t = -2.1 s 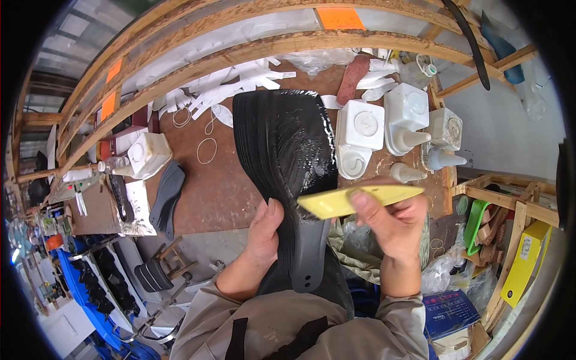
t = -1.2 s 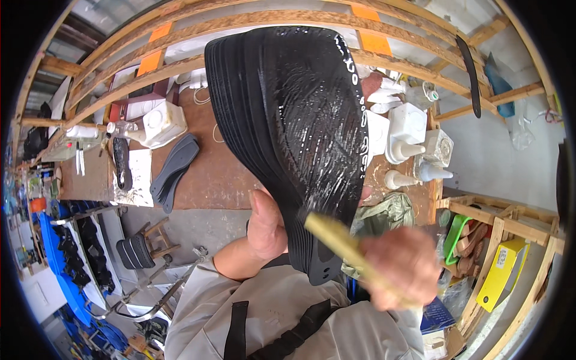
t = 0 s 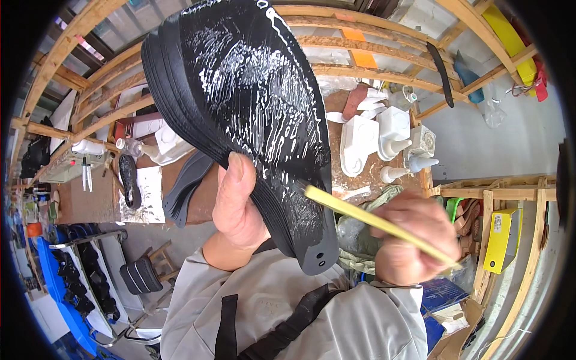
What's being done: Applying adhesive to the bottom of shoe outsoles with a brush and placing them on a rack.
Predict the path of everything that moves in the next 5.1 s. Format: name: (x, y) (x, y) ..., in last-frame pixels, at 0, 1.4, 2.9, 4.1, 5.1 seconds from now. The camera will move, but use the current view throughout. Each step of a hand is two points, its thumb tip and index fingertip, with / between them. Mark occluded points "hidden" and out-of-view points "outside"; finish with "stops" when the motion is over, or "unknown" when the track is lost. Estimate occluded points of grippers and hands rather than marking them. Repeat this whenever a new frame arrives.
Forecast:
yellow-handled brush: (376, 224) (387, 296) (425, 217) (395, 279) (400, 298)
stack of black outsoles: (243, 139) (247, 191) (209, 257) (237, 249) (218, 236)
black shoe outsole: (275, 139) (281, 188) (232, 261) (257, 229) (233, 213)
left hand: (210, 156)/(263, 106) (219, 193)/(288, 128) (183, 289)/(220, 206) (163, 244)/(202, 172) (146, 249)/(150, 174)
right hand: (372, 252)/(388, 228) (388, 291)/(393, 278) (435, 233)/(430, 218) (408, 285)/(406, 283) (415, 294)/(416, 296)

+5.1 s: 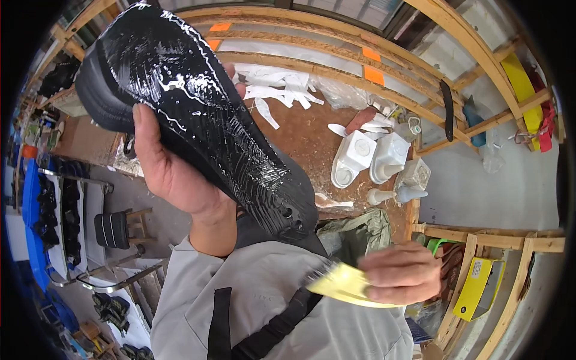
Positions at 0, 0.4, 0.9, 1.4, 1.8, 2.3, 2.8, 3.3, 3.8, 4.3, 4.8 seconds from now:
yellow-handled brush: (353, 286) (404, 232) (338, 192) (393, 161) (437, 139) (372, 186) (347, 190) (361, 171) (352, 216) (419, 147) (420, 179)
stack of black outsoles: (193, 130) (182, 107) (243, 79) (354, 75) (359, 105) (307, 156) (303, 190) (324, 176) (337, 150) (340, 167) (330, 157)
black shoe outsole: (213, 126) (205, 104) (258, 80) (380, 77) (443, 98) (435, 97) stops
black shoe outsole: hidden hidden hidden hidden (363, 110) (310, 160) (305, 192) (330, 181) (345, 159) (348, 180) (339, 169)
left hand: (137, 112)/(172, 61) (143, 92)/(179, 47) (217, 66)/(250, 42) (351, 56)/(362, 60) (364, 89)/(375, 105) (302, 147)/(313, 160) (304, 182)/(308, 193) (325, 175)/(329, 185) (332, 158)/(340, 163) (330, 190)/(345, 175) (319, 180)/(335, 168)
right hand: (371, 288)/(372, 287) (407, 230)/(407, 220) (293, 201)/(330, 148) (375, 147)/(394, 139) (430, 129)/(435, 134) (376, 183)/(372, 182) (346, 191)/(348, 188) (363, 172)/(365, 170) (356, 221)/(358, 211) (424, 158)/(425, 154) (410, 188)/(413, 186)

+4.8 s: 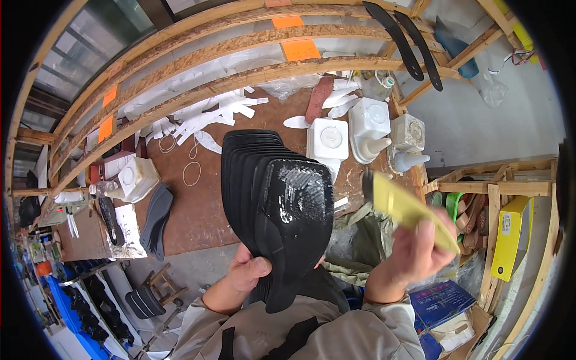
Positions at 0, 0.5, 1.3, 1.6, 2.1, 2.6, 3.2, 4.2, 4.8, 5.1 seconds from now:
yellow-handled brush: (412, 211) (419, 194) (315, 301) (311, 308) (312, 300) (282, 344) outside outside outside outside
stack of black outsoles: (275, 216) (269, 219) (239, 209) (222, 216) (201, 219) (171, 227) (116, 242) (97, 277) (115, 277) (126, 272)
black shoe outsole: (292, 227) (286, 228) (263, 212) (248, 216) (220, 219) (195, 228) (131, 244) (106, 275) (133, 280) (145, 278)
left hand: (267, 264)/(289, 220) (259, 265)/(276, 215) (186, 238)/(281, 200) (218, 242)/(248, 188) (180, 256)/(193, 204) (136, 254)/(202, 189) (91, 245)/(119, 183) (81, 282)/(78, 241) (117, 315)/(125, 238) (137, 326)/(152, 241)
right hand: (397, 236)/(403, 225) (423, 221)/(418, 209) (320, 308)/(317, 297) (317, 318)/(315, 310) (327, 308)/(329, 294) (294, 345)/(288, 341) outside outside outside outside

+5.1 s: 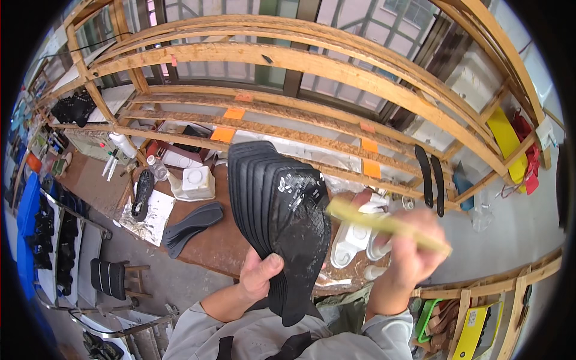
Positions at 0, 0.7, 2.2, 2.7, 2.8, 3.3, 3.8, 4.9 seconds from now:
yellow-handled brush: (387, 226) (394, 213) (366, 335) (376, 311) (398, 299) (407, 294) (361, 345) (357, 307)
stack of black outsoles: (281, 229) (280, 207) (283, 240) (275, 261) (282, 264) (273, 265) (266, 262) (243, 225)
black shoe outsole: (300, 237) (293, 212) (293, 234) (285, 255) (292, 260) (285, 263) (274, 259) (264, 221)
left hand: (280, 260)/(299, 224) (267, 195)/(298, 187) (257, 217)/(300, 188) (246, 262)/(294, 214) (241, 274)/(297, 227) (227, 270)/(282, 217) (218, 234)/(279, 200) (220, 244)/(256, 199)
right hand: (381, 237)/(383, 227) (407, 216)/(399, 205) (367, 346)/(370, 337) (386, 313)/(386, 303) (402, 310)/(398, 298) (418, 302)/(410, 292) (366, 346)/(369, 346) (364, 312)/(364, 297)

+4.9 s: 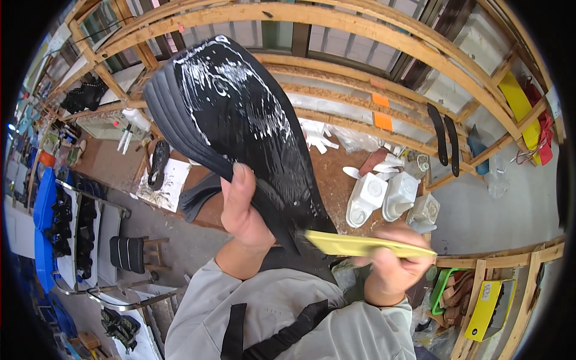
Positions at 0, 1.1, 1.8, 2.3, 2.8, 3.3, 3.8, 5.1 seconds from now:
yellow-handled brush: (367, 246) (338, 228) (403, 201) (420, 190) (365, 230) (363, 228) (383, 204) (421, 212)
stack of black outsoles: (243, 148) (267, 121) (367, 130) (348, 156) (319, 216) (323, 228) (346, 209) (346, 195)
black shoe outsole: (265, 147) (278, 126) (378, 126) (422, 128) stops
left hand: (219, 166)/(257, 125) (242, 106)/(270, 86) (371, 111)/(374, 110) (344, 141)/(356, 150) (316, 206)/(325, 217) (323, 221)/(327, 230) (341, 214)/(349, 213) (335, 215)/(348, 203)
right hand: (375, 251)/(376, 235) (295, 238)/(336, 188) (387, 189)/(405, 182) (419, 176)/(424, 177) (364, 229)/(365, 227) (363, 229)/(362, 228) (381, 208)/(385, 202) (422, 212)/(425, 213)

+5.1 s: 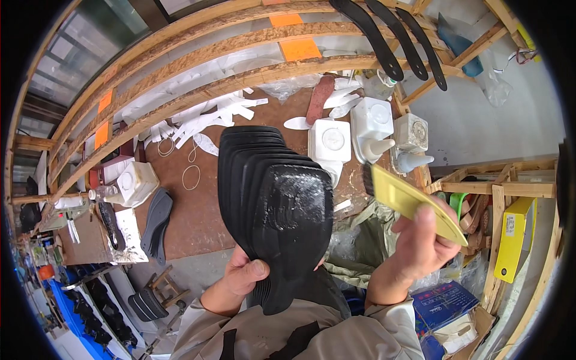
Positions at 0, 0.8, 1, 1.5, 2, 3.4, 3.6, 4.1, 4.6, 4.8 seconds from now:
yellow-handled brush: (414, 203) (306, 248) (295, 282) (315, 303) (372, 246) (339, 192) (334, 192) (329, 216) (321, 335) (321, 325)
stack of black outsoles: (273, 216) (263, 216) (259, 210) (248, 211) (248, 223) (239, 202) (246, 208) (252, 204) (196, 232) (187, 241)
left hand: (261, 269)/(286, 219) (224, 263)/(270, 218) (189, 258)/(255, 216) (233, 256)/(248, 210) (239, 270)/(253, 216) (223, 209)/(253, 194) (221, 206)/(252, 191) (237, 215)/(256, 192) (186, 272)/(227, 211) (173, 292)/(199, 225)
right hand: (414, 206)/(420, 202) (312, 270)/(308, 255) (303, 291)/(294, 277) (320, 315)/(309, 310) (385, 261)/(386, 240) (336, 193)/(337, 188) (332, 193)/(333, 188) (333, 209)/(328, 206) (319, 334)/(317, 329) (325, 326)/(326, 314)

